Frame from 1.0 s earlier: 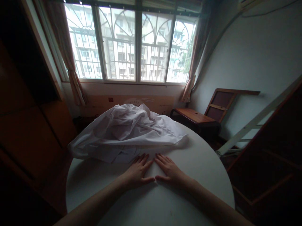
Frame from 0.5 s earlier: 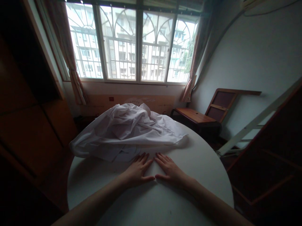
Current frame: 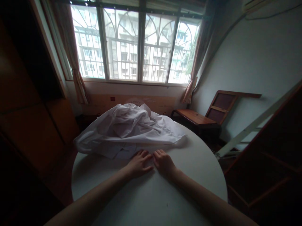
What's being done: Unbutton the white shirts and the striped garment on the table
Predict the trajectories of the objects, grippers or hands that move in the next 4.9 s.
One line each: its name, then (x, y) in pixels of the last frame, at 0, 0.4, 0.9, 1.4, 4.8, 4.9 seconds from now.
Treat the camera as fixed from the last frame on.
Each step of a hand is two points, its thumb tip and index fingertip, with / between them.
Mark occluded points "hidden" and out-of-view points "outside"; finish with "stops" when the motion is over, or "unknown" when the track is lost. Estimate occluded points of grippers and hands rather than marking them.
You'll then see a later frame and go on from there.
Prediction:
white button-up shirt: (140, 132) (140, 132) (140, 131) (142, 134) (158, 163) (158, 162)
bunch of crumpled white shirts: (127, 112) (127, 112) (127, 112) (127, 112) (131, 122) (131, 122)
left hand: (153, 169)/(154, 158) (141, 144)/(142, 144) (99, 134)/(96, 133) (143, 143)/(146, 139) (134, 138)/(128, 127) (134, 138)/(128, 126)
right hand: (154, 158)/(153, 158) (155, 151)/(154, 154) (154, 153)/(153, 155) (163, 142)/(161, 142) (178, 139)/(176, 131) (170, 142)/(165, 135)

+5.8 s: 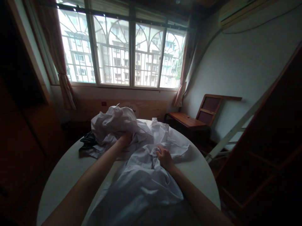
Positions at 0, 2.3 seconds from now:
white button-up shirt: (149, 171) (155, 176)
left hand: (136, 137)/(135, 134) (131, 120)/(127, 115)
right hand: (157, 151)/(155, 151) (152, 161)/(157, 155)

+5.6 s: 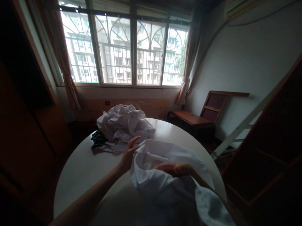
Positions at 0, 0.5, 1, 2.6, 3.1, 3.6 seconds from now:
white button-up shirt: (168, 182) (158, 184) (158, 181) (147, 180) (147, 179) (148, 178)
left hand: (142, 153)/(144, 149) (118, 138)/(115, 134) (116, 160)/(124, 162) (107, 133)/(107, 133) (123, 143)/(122, 139) (119, 136)/(120, 133)
right hand: (177, 172)/(153, 174) (174, 173)/(167, 169) (174, 139)/(177, 140) (170, 142)/(166, 142) (174, 138)/(172, 139) (178, 140)/(174, 138)

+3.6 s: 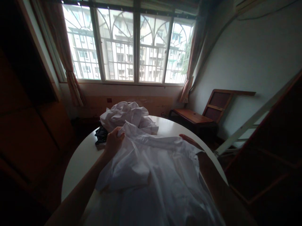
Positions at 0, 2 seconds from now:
white button-up shirt: (153, 175) (181, 182)
left hand: (124, 133)/(124, 130) (147, 158)/(147, 155)
right hand: (184, 138)/(179, 136) (204, 130)/(202, 127)

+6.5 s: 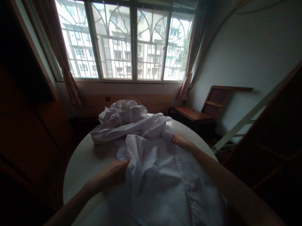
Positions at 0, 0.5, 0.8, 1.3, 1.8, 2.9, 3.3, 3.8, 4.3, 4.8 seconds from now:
white button-up shirt: (160, 166) (154, 164) (160, 164) (159, 162) (152, 162) (148, 164) (150, 164) stops
right hand: (171, 140)/(172, 140) (169, 132)/(171, 130) (179, 144)/(181, 139) (179, 151)/(182, 155) (160, 141)/(163, 143) (150, 159)/(151, 162) (159, 171)/(155, 169) (159, 163)/(160, 165) (156, 163)/(156, 165) (155, 164)/(154, 159)

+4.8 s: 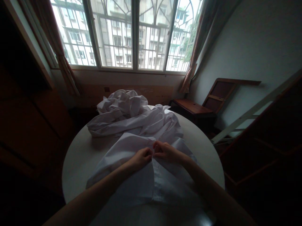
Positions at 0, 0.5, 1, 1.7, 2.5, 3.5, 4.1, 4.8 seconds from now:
right hand: (155, 156)/(154, 151) (154, 154)/(154, 155) (155, 153)/(154, 153) (156, 152)/(156, 152) (156, 154)/(157, 155) stops

